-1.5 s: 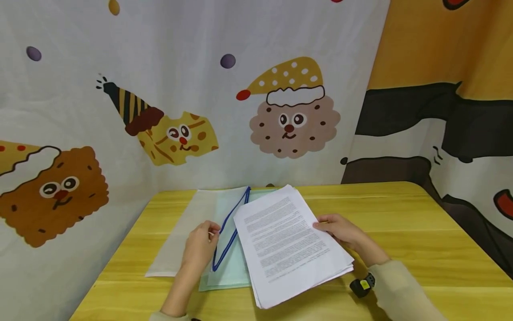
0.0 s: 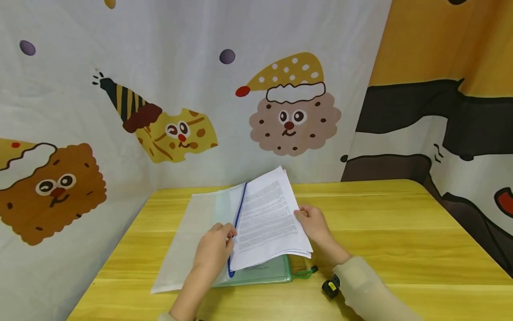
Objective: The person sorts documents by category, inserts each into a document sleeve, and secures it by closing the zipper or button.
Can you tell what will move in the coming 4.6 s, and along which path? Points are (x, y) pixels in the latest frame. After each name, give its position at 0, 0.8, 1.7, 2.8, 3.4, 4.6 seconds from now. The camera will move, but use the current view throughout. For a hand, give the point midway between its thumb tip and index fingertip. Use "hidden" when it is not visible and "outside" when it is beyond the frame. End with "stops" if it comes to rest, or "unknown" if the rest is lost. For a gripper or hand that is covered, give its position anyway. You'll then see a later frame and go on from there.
stack of printed white papers: (263, 221) (240, 229) (228, 231) (227, 233) (232, 238) (234, 243)
clear document sleeve with blue zipper: (204, 235) (213, 235) (221, 233) (223, 236) (230, 238) (234, 243)
left hand: (233, 239) (244, 241) (251, 239) (254, 243) (232, 218) (226, 214)
right hand: (296, 213) (267, 223) (258, 228) (259, 232) (259, 232) (277, 195)

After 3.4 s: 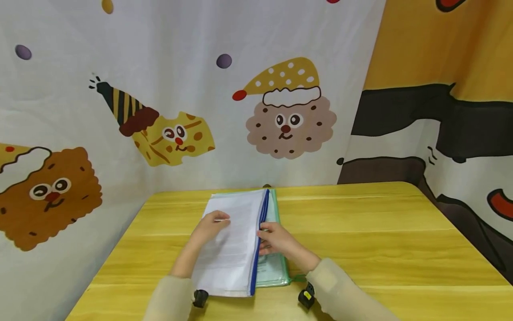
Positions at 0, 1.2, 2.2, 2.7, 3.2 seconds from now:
left hand: (229, 221) (223, 217) (242, 228) stops
right hand: (256, 234) (275, 198) (274, 201) (271, 211) (270, 225)

